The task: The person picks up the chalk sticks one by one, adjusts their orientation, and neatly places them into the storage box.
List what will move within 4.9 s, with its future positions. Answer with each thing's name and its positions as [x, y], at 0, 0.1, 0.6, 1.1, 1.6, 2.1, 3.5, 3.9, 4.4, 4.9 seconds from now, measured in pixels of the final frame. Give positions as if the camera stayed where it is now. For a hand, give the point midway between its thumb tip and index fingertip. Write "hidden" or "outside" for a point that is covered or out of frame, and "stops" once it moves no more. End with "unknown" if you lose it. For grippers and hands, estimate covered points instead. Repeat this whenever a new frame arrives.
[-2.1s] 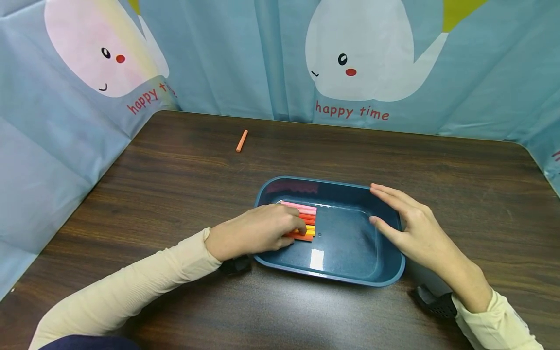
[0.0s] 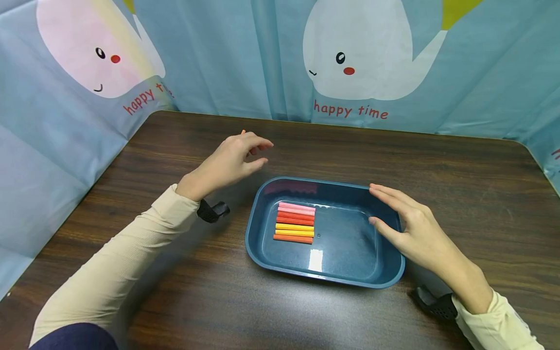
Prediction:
light orange chalk stick: [239, 141] [239, 141] [239, 141] [241, 138] [241, 140] [240, 139] [258, 146] [262, 148] [267, 153] [275, 168]
left hand: [263, 155] [259, 150] [245, 140] [241, 136] [237, 136] [237, 138] [248, 148] [253, 149] [260, 154] [270, 170]

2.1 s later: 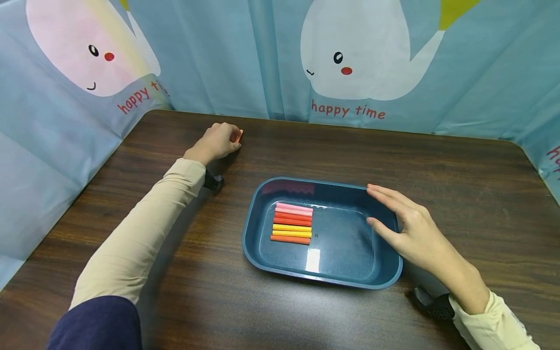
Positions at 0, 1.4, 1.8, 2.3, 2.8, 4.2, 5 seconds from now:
light orange chalk stick: [237, 139] [255, 146] [260, 148] [264, 154] [273, 169] [290, 236] hidden
left hand: [233, 138] [245, 148] [250, 149] [257, 154] [268, 171] [284, 237] unknown

